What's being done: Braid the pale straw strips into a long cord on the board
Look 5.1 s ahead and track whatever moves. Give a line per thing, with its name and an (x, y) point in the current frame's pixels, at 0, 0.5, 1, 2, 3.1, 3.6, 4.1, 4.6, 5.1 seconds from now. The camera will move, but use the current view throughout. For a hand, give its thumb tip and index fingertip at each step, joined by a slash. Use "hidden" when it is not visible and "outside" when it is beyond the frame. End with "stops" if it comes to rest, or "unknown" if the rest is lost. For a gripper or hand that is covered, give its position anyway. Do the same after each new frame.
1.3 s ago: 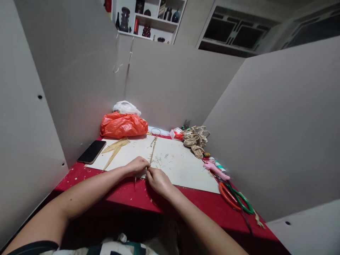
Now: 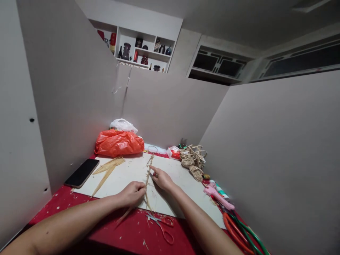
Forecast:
braided straw cord: (148, 178) (158, 165) (157, 163) (158, 157) (151, 154) (149, 155) (152, 158) (159, 161) (157, 164)
left hand: (145, 192)/(141, 195) (156, 176)/(156, 179) (155, 172)/(156, 175) (155, 173)/(156, 175) (148, 155)/(148, 159) (150, 156)/(149, 161) (152, 159)/(149, 164) (153, 161)/(151, 166) (151, 163)/(150, 167)
right hand: (154, 176)/(150, 168) (161, 153)/(159, 152) (161, 149)/(159, 149) (158, 144)/(157, 139) (154, 152)/(154, 153) (151, 157)/(151, 160) (156, 155)/(154, 157) (166, 155)/(168, 155) (162, 159)/(162, 160)

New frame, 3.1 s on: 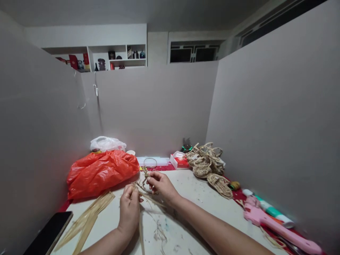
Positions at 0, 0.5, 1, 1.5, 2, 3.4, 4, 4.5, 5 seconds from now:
braided straw cord: (143, 183) (141, 187) (147, 189) (156, 194) (156, 198) (144, 200) (146, 200) (151, 188) (163, 180)
left hand: (138, 188)/(140, 195) (142, 189)/(142, 197) (145, 193)/(142, 204) (148, 198)/(145, 209) (147, 200)/(145, 209) (142, 190)/(143, 198) (143, 189)/(143, 199) (144, 189)/(140, 199) (141, 192)/(143, 198)
right hand: (146, 179)/(148, 180) (144, 189)/(146, 194) (152, 180)/(151, 184) (165, 180)/(167, 180) (161, 187)/(162, 187) (148, 195)/(140, 190) (149, 196)/(142, 190) (156, 179)/(157, 172) (202, 146)/(207, 154)

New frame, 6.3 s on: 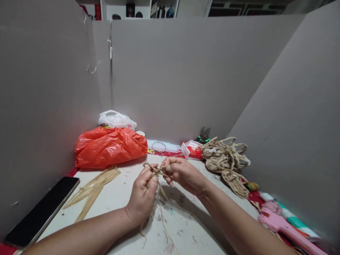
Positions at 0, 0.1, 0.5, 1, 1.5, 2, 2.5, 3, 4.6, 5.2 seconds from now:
braided straw cord: (158, 171) (156, 170) (157, 169) (153, 172) (164, 177) (163, 172) (162, 167) (190, 181) (169, 165) (162, 164)
left hand: (157, 177)/(164, 181) (154, 177)/(160, 181) (158, 186)/(160, 191) (158, 188)/(160, 191) (162, 193)/(164, 194) (159, 184)/(161, 193) (159, 180)/(153, 190) (186, 181)/(189, 182) (161, 167)/(167, 171) (164, 169)/(169, 172)
right hand: (165, 170)/(167, 171) (164, 168)/(167, 169) (163, 165)/(161, 166) (159, 177)/(157, 177) (168, 181)/(170, 183) (168, 162)/(173, 165) (166, 157)/(170, 160) (176, 155)/(179, 157) (188, 167)/(186, 166) (159, 170)/(161, 173)

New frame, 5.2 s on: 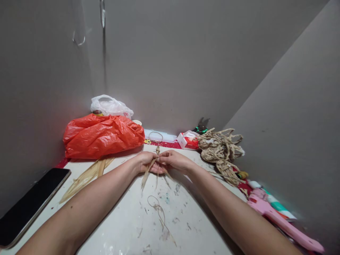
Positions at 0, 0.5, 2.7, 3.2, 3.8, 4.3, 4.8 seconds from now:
braided straw cord: (158, 155) (159, 156) (171, 177) (158, 159) (162, 154) stops
pale straw strip: (101, 168) (101, 168) hidden (87, 195) (155, 180) stops
left hand: (160, 159)/(165, 163) (161, 159)/(163, 163) (190, 163)/(179, 171) (98, 174)/(94, 176) (157, 161)/(154, 156) (161, 159)/(155, 159) (161, 160)/(156, 161)
right hand: (155, 161)/(157, 164) (159, 162)/(160, 165) (158, 159)/(161, 165) (158, 162)/(160, 164) (158, 156)/(161, 160) (158, 155)/(163, 159) (158, 158)/(165, 161)

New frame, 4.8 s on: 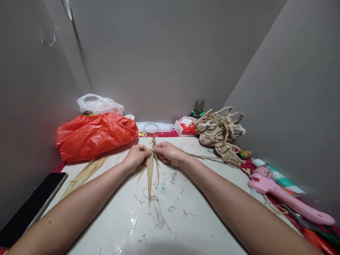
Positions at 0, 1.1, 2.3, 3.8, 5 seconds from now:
pale straw strip: (150, 172) (160, 164) (140, 168) (139, 165) (139, 165)
left hand: (153, 152)/(148, 154) (141, 145)/(146, 142) (155, 150)/(151, 152) (154, 151)/(151, 147) (153, 146)/(152, 151)

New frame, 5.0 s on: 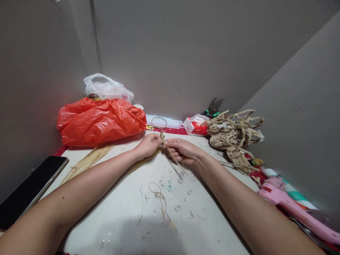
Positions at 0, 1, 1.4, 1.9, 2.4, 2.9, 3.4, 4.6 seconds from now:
pale straw strip: (146, 159) (147, 160) (143, 164) (146, 161) (144, 162) (153, 162) (148, 161) (149, 163)
left hand: (163, 140)/(162, 145) (163, 147)/(161, 149) (165, 144)/(160, 147) (164, 142)/(159, 144) (163, 146)/(161, 148) (163, 151)/(165, 151) (159, 141)/(161, 144) (166, 147)/(163, 149)
right hand: (163, 144)/(168, 146) (166, 150)/(166, 156) (160, 155)/(161, 162) (165, 137)/(165, 146) (162, 146)/(170, 150) (160, 146)/(169, 149) (165, 148)/(168, 148) (168, 150)/(166, 155)

